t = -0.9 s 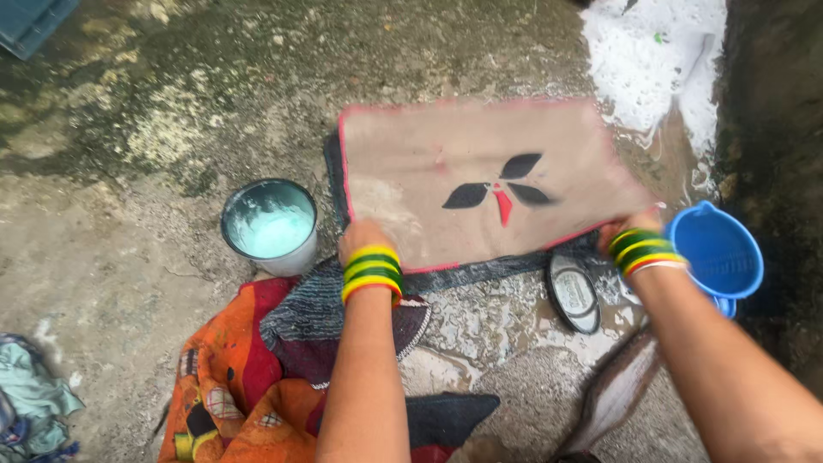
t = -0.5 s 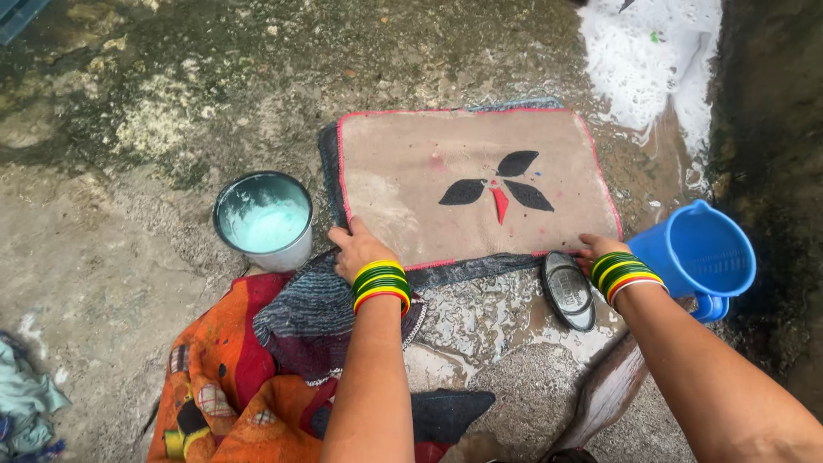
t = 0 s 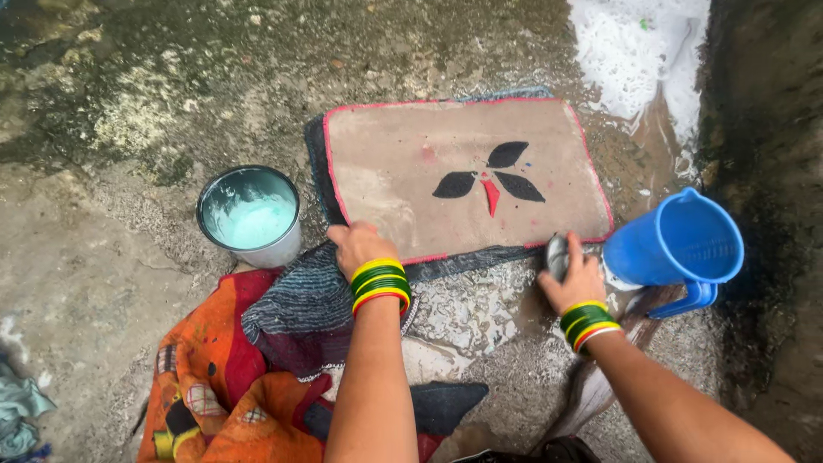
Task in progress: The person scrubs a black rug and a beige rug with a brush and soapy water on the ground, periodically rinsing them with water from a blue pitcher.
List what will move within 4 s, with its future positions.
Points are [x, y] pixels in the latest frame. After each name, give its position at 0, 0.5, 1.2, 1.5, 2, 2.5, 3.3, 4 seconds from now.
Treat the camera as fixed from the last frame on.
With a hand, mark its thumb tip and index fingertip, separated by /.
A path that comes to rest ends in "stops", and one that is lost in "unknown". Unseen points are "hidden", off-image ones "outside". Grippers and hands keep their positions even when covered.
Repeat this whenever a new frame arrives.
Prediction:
grey oval scrub brush: [561, 266] [453, 219] [493, 182] [471, 192] [470, 173] [444, 147] [414, 132] [414, 129]
left hand: [374, 241]/[372, 232] [429, 226]/[416, 185] [409, 207]/[398, 173] [418, 205]/[395, 175] [421, 210]/[388, 170] [422, 211]/[389, 170] [407, 194]/[380, 169] [410, 192]/[378, 167]
right hand: [538, 279]/[570, 231] [441, 241]/[444, 197] [476, 193]/[478, 163] [451, 198]/[461, 167] [448, 184]/[458, 151] [426, 157]/[432, 127] [403, 142]/[402, 109] [403, 140]/[404, 109]

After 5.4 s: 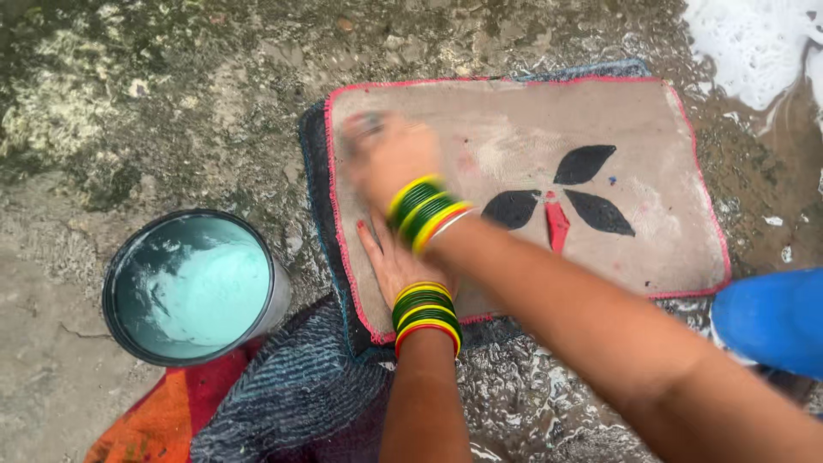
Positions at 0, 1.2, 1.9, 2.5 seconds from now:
grey oval scrub brush: [373, 141] [476, 148] [655, 139] [641, 191]
left hand: [451, 236]/[409, 188] [432, 227]/[394, 189] [436, 222]/[396, 186] [441, 222]/[401, 185]
right hand: [359, 168]/[378, 122] [462, 179]/[480, 155] [612, 140]/[634, 103] [614, 195]/[638, 159]

